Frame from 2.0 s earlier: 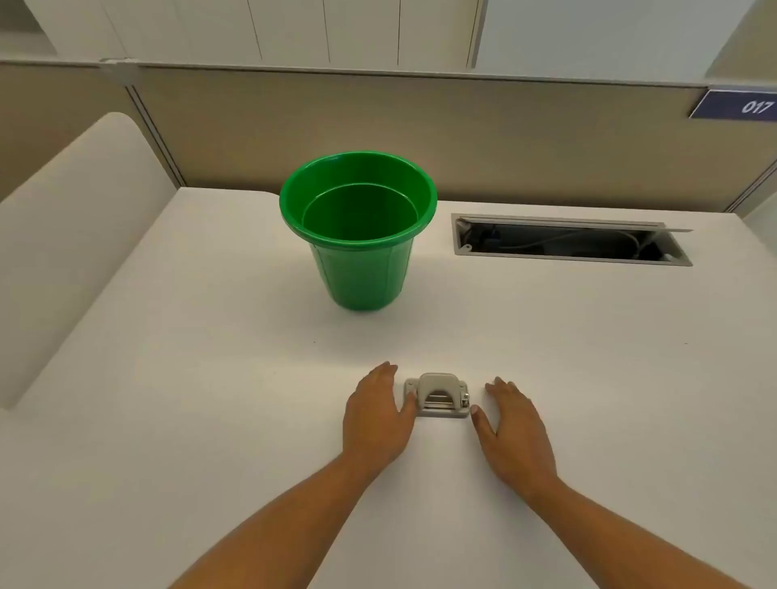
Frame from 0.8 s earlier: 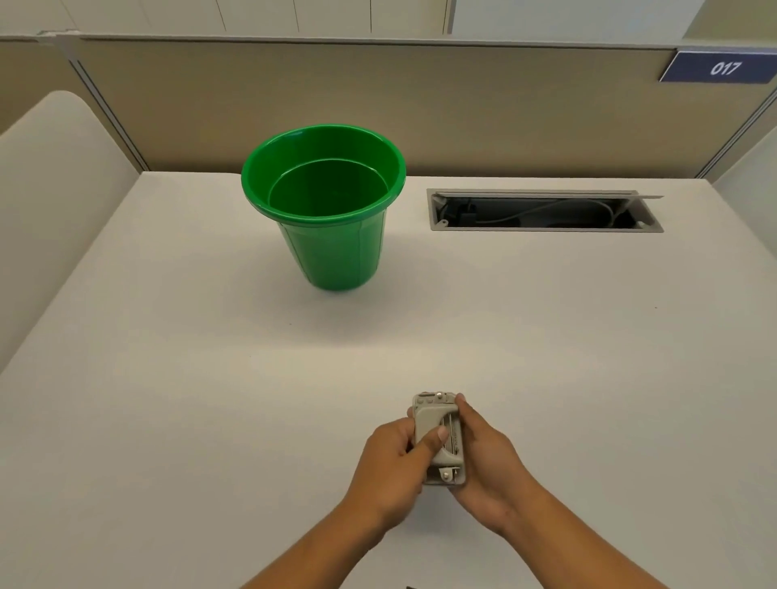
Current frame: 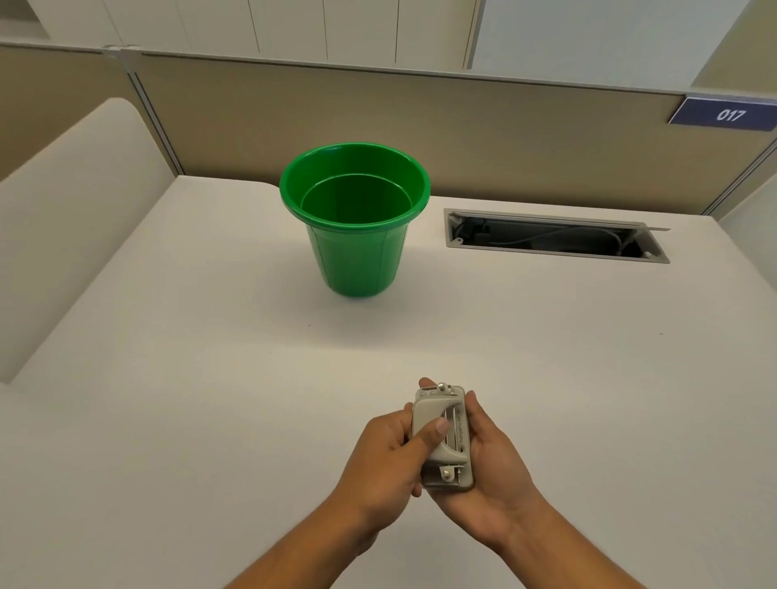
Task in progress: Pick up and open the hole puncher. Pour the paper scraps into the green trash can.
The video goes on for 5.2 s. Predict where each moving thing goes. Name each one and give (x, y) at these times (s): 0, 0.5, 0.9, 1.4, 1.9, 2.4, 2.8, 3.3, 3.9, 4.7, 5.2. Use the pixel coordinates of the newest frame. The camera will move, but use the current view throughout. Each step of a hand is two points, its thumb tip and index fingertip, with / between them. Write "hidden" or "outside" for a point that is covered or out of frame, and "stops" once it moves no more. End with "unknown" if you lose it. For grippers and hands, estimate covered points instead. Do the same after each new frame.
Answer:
grey metal hole puncher: (443, 437) (444, 420) (436, 417) (420, 404) (406, 400) (391, 397) (378, 398) (360, 399) (356, 330) (352, 345) (360, 343)
clear plastic puncher tray: hidden hidden hidden (451, 417) (447, 413) (446, 413) (444, 411) (438, 400) (435, 183) (380, 186) (379, 171)
pile of white paper scraps: hidden hidden hidden (455, 412) (449, 411) (450, 410) (448, 409) (441, 398) (437, 180) hidden hidden
left hand: (445, 413)/(455, 433) (438, 392)/(458, 414) (438, 377)/(429, 386) (420, 366)/(433, 377) (401, 367)/(424, 367) (378, 371)/(408, 365) (349, 359)/(387, 360) (342, 364)/(367, 373) (334, 304)/(357, 311) (334, 323)/(354, 328) (341, 320)/(361, 328)
right hand: (458, 390)/(417, 383) (468, 375)/(423, 373) (463, 375)/(418, 369) (463, 369)/(414, 370) (463, 362)/(414, 359) (468, 366)/(416, 351) (468, 368)/(417, 354) (459, 357)/(413, 348) (461, 144)/(416, 145) (356, 165)/(355, 153) (365, 170)/(364, 129)

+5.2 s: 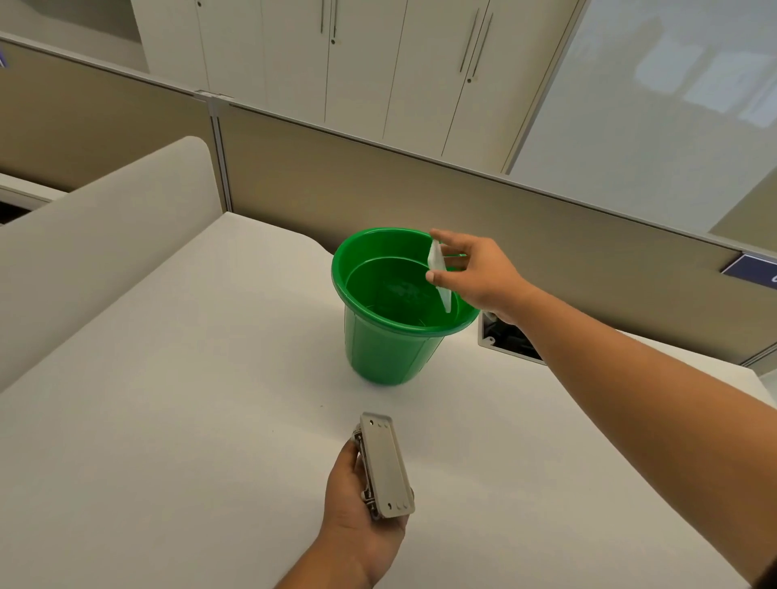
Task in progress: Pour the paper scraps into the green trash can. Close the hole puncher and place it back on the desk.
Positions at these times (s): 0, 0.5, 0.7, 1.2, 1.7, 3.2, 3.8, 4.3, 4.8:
grey metal hole puncher: (385, 466) (384, 462) (392, 462) (416, 500) (461, 570) outside outside outside (473, 584)
clear plastic puncher tray: (439, 274) (444, 266) (468, 244) (548, 404) (510, 569) hidden hidden hidden hidden
left hand: (367, 429)/(388, 446) (370, 427)/(390, 439) (377, 426)/(397, 440) (395, 447)/(423, 458) (447, 498)/(471, 552) (450, 588)/outside outside outside (443, 536)/(447, 566)
right hand: (427, 273)/(433, 230) (433, 274)/(446, 226) (475, 235)/(496, 214) (591, 390)/(551, 367) (544, 537)/(503, 511) (491, 583)/(452, 573) outside outside (511, 551)/(489, 564)

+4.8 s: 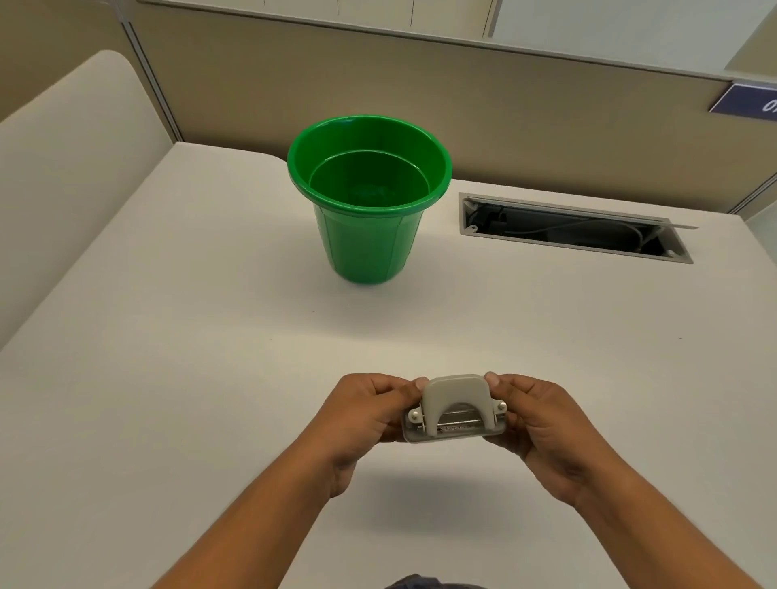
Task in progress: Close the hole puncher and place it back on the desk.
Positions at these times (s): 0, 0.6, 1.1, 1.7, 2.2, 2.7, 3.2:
grey metal hole puncher: (455, 409) (456, 398) (455, 404) (450, 410) (438, 398) (434, 379) (436, 381)
left hand: (426, 378)/(433, 402) (410, 377)/(423, 381) (407, 396)/(421, 388) (433, 422)/(412, 404) (431, 402)/(407, 391) (433, 381)/(409, 391) (430, 383)/(410, 394)
right hand: (485, 376)/(469, 392) (488, 378)/(468, 392) (495, 399)/(472, 397) (484, 402)/(471, 401) (464, 397)/(457, 387) (452, 375)/(452, 373) (454, 378)/(453, 384)

